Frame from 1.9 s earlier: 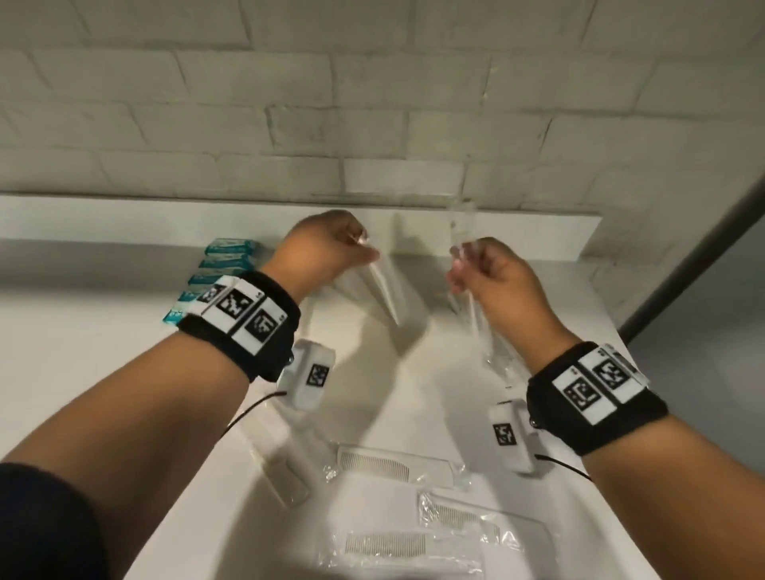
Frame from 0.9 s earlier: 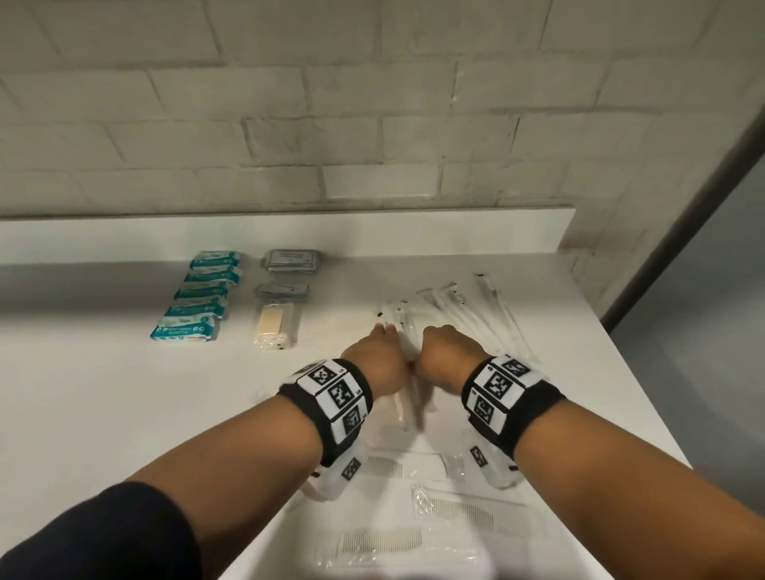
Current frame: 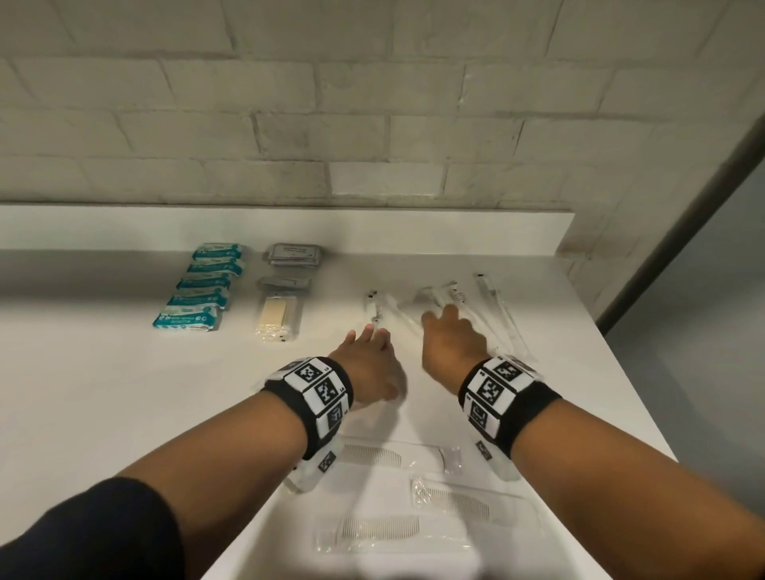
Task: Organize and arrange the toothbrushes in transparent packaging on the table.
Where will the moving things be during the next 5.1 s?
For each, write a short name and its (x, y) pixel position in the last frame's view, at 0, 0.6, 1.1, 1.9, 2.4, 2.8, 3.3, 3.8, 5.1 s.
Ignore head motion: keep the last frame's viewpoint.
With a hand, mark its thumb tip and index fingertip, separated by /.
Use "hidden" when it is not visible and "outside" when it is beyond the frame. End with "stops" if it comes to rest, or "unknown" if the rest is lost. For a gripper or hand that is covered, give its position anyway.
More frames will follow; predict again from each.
toothbrush in clear wrapper: (374, 313) (383, 311) (384, 303) (385, 298) (383, 292) (380, 293) (353, 271) (350, 264) (353, 260)
toothbrush in clear wrapper: (403, 318) (412, 292) (412, 292) (412, 292) (412, 292) (402, 276) (363, 251) (361, 247) (367, 270)
toothbrush in clear wrapper: (432, 300) (439, 305) (421, 324) (421, 324) (421, 324) (409, 310) (377, 287) (375, 277) (382, 288)
toothbrush in clear wrapper: (469, 310) (469, 310) (461, 296) (439, 325) (438, 326) (424, 317) (390, 288) (388, 281) (394, 289)
toothbrush in clear wrapper: (501, 311) (501, 311) (501, 311) (501, 311) (475, 308) (441, 292) (399, 256) (397, 251) (410, 284)
left hand: (402, 393)/(390, 351) (420, 396)/(402, 334) (420, 382)/(412, 322) (425, 381)/(413, 319) (424, 372)/(409, 304) (426, 375)/(421, 310) (371, 345)/(389, 287) (393, 336)/(387, 276) (386, 289)/(372, 251)
right hand: (431, 353)/(428, 322) (475, 335)/(468, 334) (474, 321)/(478, 303) (459, 321)/(447, 321) (467, 338)/(482, 335) (430, 370)/(427, 314) (396, 336)/(390, 293) (396, 325)/(390, 272) (403, 289)/(408, 250)

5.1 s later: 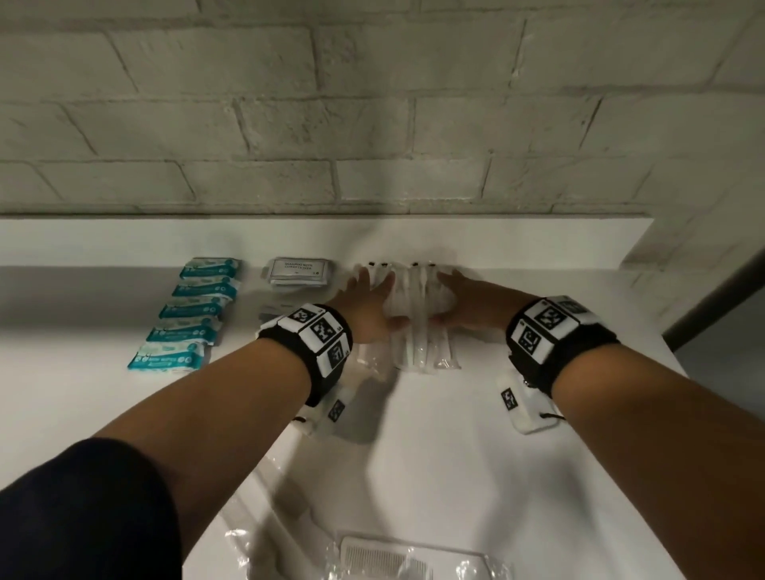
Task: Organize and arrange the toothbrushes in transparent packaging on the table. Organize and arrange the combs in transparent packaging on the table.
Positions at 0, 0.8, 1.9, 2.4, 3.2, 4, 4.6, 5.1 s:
toothbrush in clear wrapper: (368, 281) (368, 311) stops
toothbrush in clear wrapper: (440, 316) (438, 299) stops
white comb in clear wrapper: (412, 562) (392, 532) outside outside (605, 445) (594, 431) stops
white comb in clear wrapper: outside outside outside outside (641, 491) (626, 490) stops
white comb in clear wrapper: outside outside outside outside (608, 476) (595, 489) stops
white comb in clear wrapper: (253, 544) (281, 538) (281, 562) (293, 539) (475, 413) (499, 359) (484, 319) (479, 318)
white comb in clear wrapper: (299, 520) (319, 498) (297, 529) (292, 512) (506, 403) (536, 348) (522, 338) (518, 334)
left hand: (409, 321)/(391, 270) (272, 561)/(283, 499) outside/(226, 575) outside/(241, 536) (547, 438)/(484, 405) (542, 355)/(525, 364) (524, 367)/(510, 341) (511, 365)/(497, 349)
right hand: (430, 321)/(436, 268) outside/(417, 544) outside outside (597, 433)/(610, 416) (590, 372)/(562, 365) (538, 366)/(533, 340) (540, 357)/(530, 325)

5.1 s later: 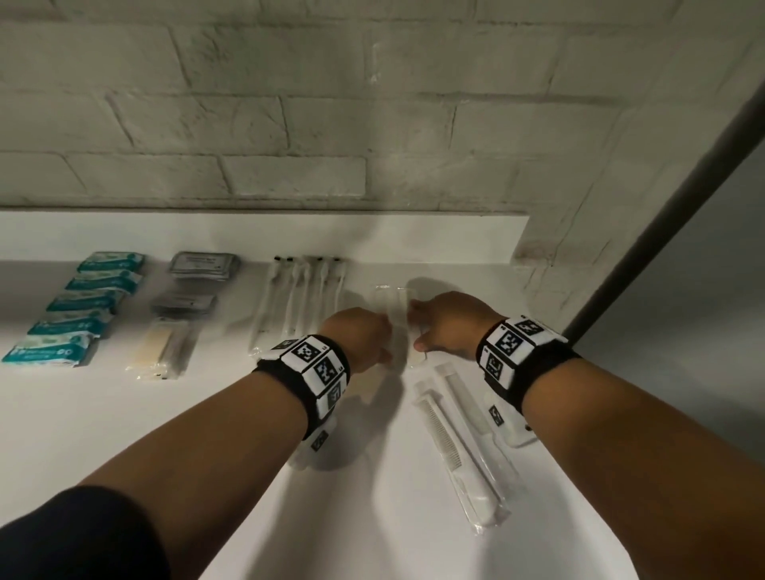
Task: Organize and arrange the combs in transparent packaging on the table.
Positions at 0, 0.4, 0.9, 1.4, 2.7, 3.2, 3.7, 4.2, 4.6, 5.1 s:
white comb in clear wrapper: (471, 413) (475, 432) (477, 421) (467, 364) (450, 341) (450, 341) hidden hidden hidden hidden
white comb in clear wrapper: (463, 454) (463, 454) (463, 454) (463, 454) (468, 405) (496, 374) (476, 331) (485, 322) stops
white comb in clear wrapper: (453, 460) (453, 460) (453, 460) (453, 460) (453, 460) (453, 460) (453, 460) (440, 413) (514, 385) (508, 344)
white comb in clear wrapper: (378, 311) (382, 311) (384, 317) (382, 314) (390, 304) hidden hidden hidden hidden (409, 305)
white comb in clear wrapper: (404, 324) (412, 326) (412, 326) (412, 326) (413, 312) hidden hidden hidden hidden hidden
left hand: (391, 352)/(383, 338) (386, 349)/(378, 332) (386, 351)/(379, 332) (382, 351)/(376, 336) (418, 354)/(403, 328) (443, 344)/(431, 312) (447, 356)/(435, 329) (449, 355)/(433, 325) (449, 351)/(434, 323) (472, 344)/(453, 316)
right hand: (415, 344)/(415, 315) (458, 417)/(457, 366) (462, 437)/(470, 382) (471, 346)/(459, 300) (455, 395)/(468, 398) (494, 391)/(478, 340) (471, 339)/(466, 298) (458, 423)/(447, 399) (503, 373)/(490, 349) (515, 363)/(503, 324)

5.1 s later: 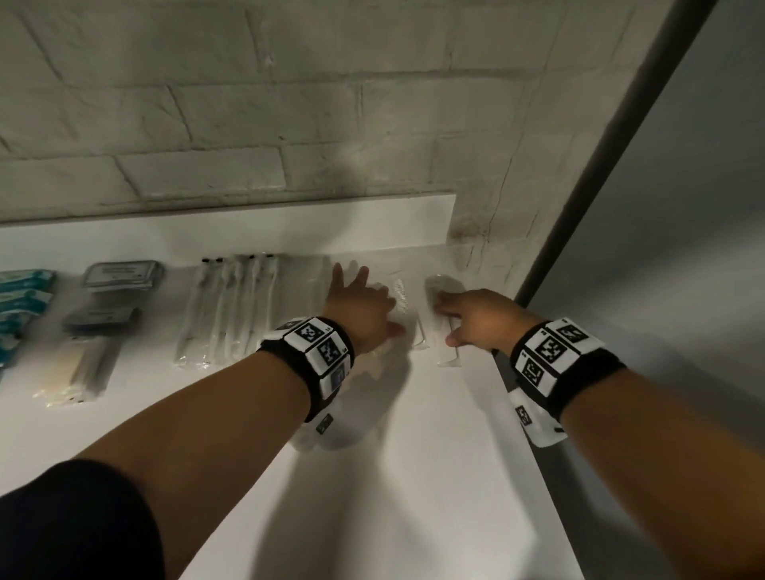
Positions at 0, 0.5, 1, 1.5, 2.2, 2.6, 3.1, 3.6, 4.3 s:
white comb in clear wrapper: (410, 312) (410, 312) (410, 312) (420, 314) (407, 297) stops
white comb in clear wrapper: (443, 323) (451, 313) (454, 313) (441, 292) stops
white comb in clear wrapper: (325, 287) (325, 287) (325, 287) (332, 293) (324, 289) (308, 294) (306, 295) (315, 311) (313, 308)
white comb in clear wrapper: hidden (367, 290) (367, 290) (375, 293) (368, 298) (352, 309) (352, 309) (352, 309) (352, 299)
left hand: (406, 327)/(390, 301) (425, 336)/(413, 320) (426, 339)/(411, 326) (396, 342)/(387, 320) (371, 331)/(363, 300) (360, 347)/(356, 313) (335, 335)/(330, 302) (324, 348)/(324, 311) (379, 350)/(386, 321)
right hand: (450, 340)/(438, 303) (456, 324)/(443, 293) (455, 331)/(438, 296) (430, 341)/(416, 312) (405, 339)/(389, 304) (386, 348)/(381, 323) (370, 350)/(361, 319) (363, 357)/(353, 331) (406, 336)/(403, 324)

